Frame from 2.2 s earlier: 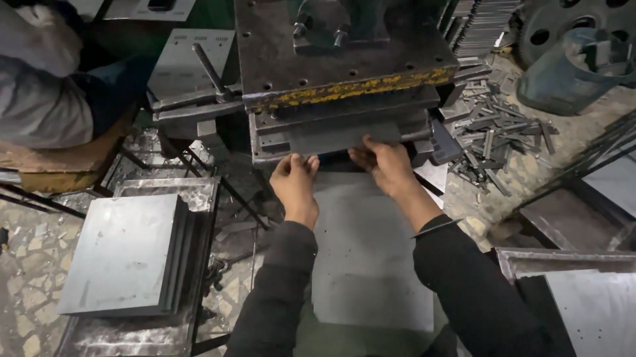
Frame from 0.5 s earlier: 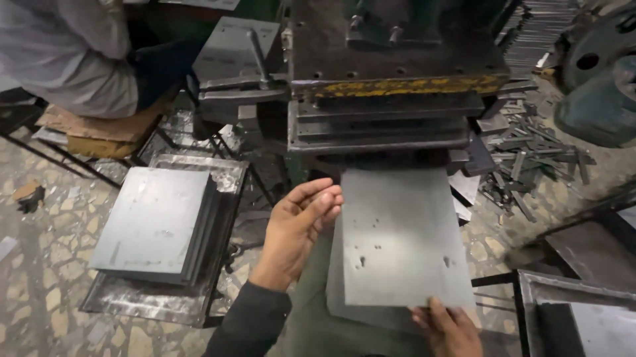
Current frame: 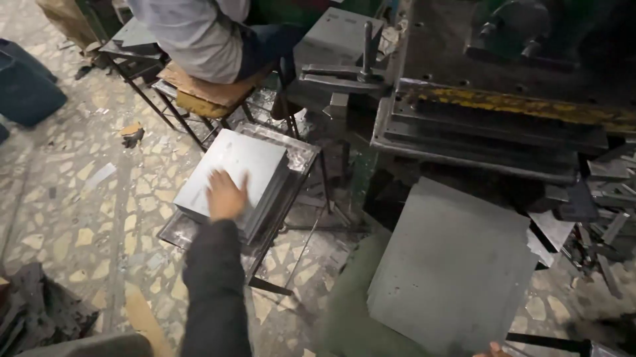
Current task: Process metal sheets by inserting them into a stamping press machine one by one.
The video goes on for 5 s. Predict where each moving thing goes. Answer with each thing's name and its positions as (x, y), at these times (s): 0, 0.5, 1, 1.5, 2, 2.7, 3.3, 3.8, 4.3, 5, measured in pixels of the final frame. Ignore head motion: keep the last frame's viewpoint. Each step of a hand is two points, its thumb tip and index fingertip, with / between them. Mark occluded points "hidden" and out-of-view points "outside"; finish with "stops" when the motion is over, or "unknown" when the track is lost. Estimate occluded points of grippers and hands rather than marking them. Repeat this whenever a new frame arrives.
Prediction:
square grey metal sheet: (232, 174) (239, 189) (376, 172) (468, 156) (478, 150) (489, 154) (474, 150) (487, 154) (490, 155) (488, 217)
left hand: (254, 186)/(230, 176) (231, 204)/(230, 183) (314, 192)/(312, 183) (408, 156)/(405, 157) (416, 154)/(413, 156) (428, 155)/(426, 156) (413, 151)/(415, 154) (429, 154)/(424, 156) (430, 152)/(422, 154) (274, 155)/(273, 161)

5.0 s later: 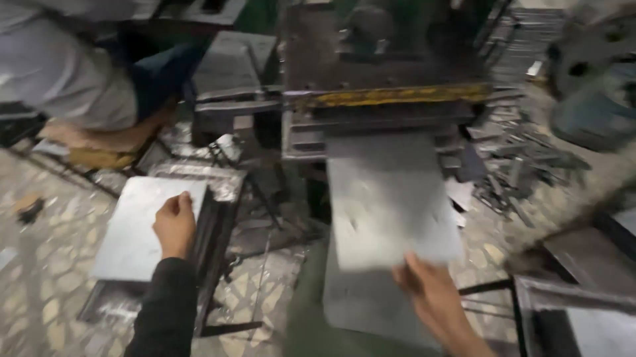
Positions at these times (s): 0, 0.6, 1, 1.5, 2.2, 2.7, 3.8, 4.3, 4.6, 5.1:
square grey metal sheet: (390, 200) (383, 262) (383, 262) (383, 262) (383, 262) (383, 262) (383, 262) hidden hidden hidden
square grey metal sheet: (147, 228) (162, 240) (243, 196) (347, 173) (369, 146) (379, 145) (378, 146) (395, 254) (390, 257) (379, 265)
square grey metal sheet: hidden (147, 229) (147, 229) (147, 229) (147, 229) (147, 229) (147, 229) (147, 229) (150, 239) (229, 199)
left hand: (184, 196)/(187, 202) (137, 266)/(133, 246) (188, 246)/(196, 238) (294, 207)/(298, 200) (317, 160)/(322, 162) (327, 157)/(330, 159) (315, 172)/(324, 177) (182, 253)/(157, 251) (191, 281)/(175, 260) (171, 251)/(181, 243)

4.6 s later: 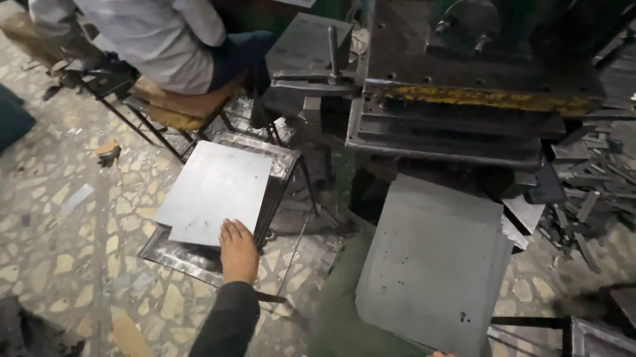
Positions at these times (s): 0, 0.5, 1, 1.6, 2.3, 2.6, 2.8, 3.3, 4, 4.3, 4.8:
square grey metal sheet: (221, 196) (305, 173) (441, 178) (443, 144) (458, 147) (459, 150) (457, 150) (455, 253) (445, 270) stops
square grey metal sheet: hidden (222, 189) (222, 189) (222, 189) (222, 189) (222, 189) (222, 189) (222, 189) (222, 189) (226, 203) (357, 180)
left hand: (244, 244)/(234, 221) (243, 210)/(250, 205) (378, 190)/(381, 188) (388, 148)/(391, 151) (403, 151)/(403, 154) (403, 150)/(406, 153) (403, 150)/(405, 153) (384, 303)/(386, 292) (256, 222)/(226, 209) (232, 250)/(230, 224) (297, 204)/(303, 204)

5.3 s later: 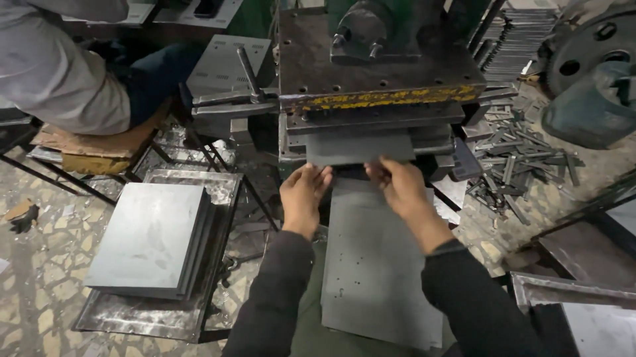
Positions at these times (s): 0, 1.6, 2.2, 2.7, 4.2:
square grey metal sheet: (359, 146) (368, 144) (375, 210) (379, 264) (379, 264)
square grey metal sheet: (146, 235) (146, 235) (137, 243) (135, 218) (356, 147)
left hand: (307, 164)/(311, 165) (312, 162)/(324, 168) (201, 271)/(162, 265) (75, 270)/(69, 267) (310, 158)/(313, 161)
right hand: (382, 156)/(383, 162) (390, 143)/(391, 148) unknown

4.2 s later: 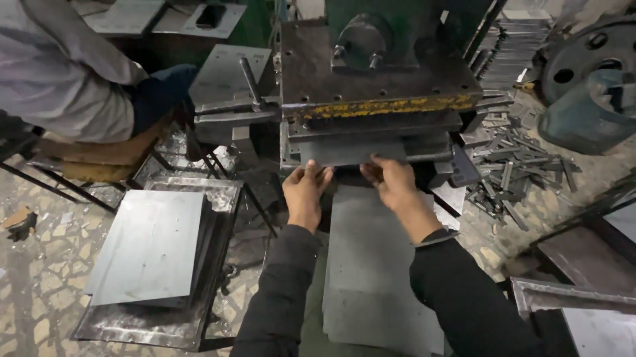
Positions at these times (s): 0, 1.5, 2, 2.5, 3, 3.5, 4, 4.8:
square grey metal sheet: (353, 152) (370, 151) (386, 236) (378, 272) stops
square grey metal sheet: (151, 246) (151, 246) (151, 246) (128, 227) (331, 181) (358, 153) (368, 152) (369, 149)
left hand: (308, 162)/(311, 166) (325, 163)/(337, 170) (192, 263)/(165, 271) (91, 269)/(79, 286) (292, 223)/(302, 229) (313, 168)/(313, 169) (326, 162)/(324, 166) (325, 159)/(337, 169)
right hand: (372, 153)/(376, 157) (392, 147)/(391, 151) (430, 297)/(419, 298) (420, 326)/(412, 339) (368, 254)/(358, 241) (381, 163)/(381, 167) (395, 158)/(396, 160) (395, 152)/(397, 158)

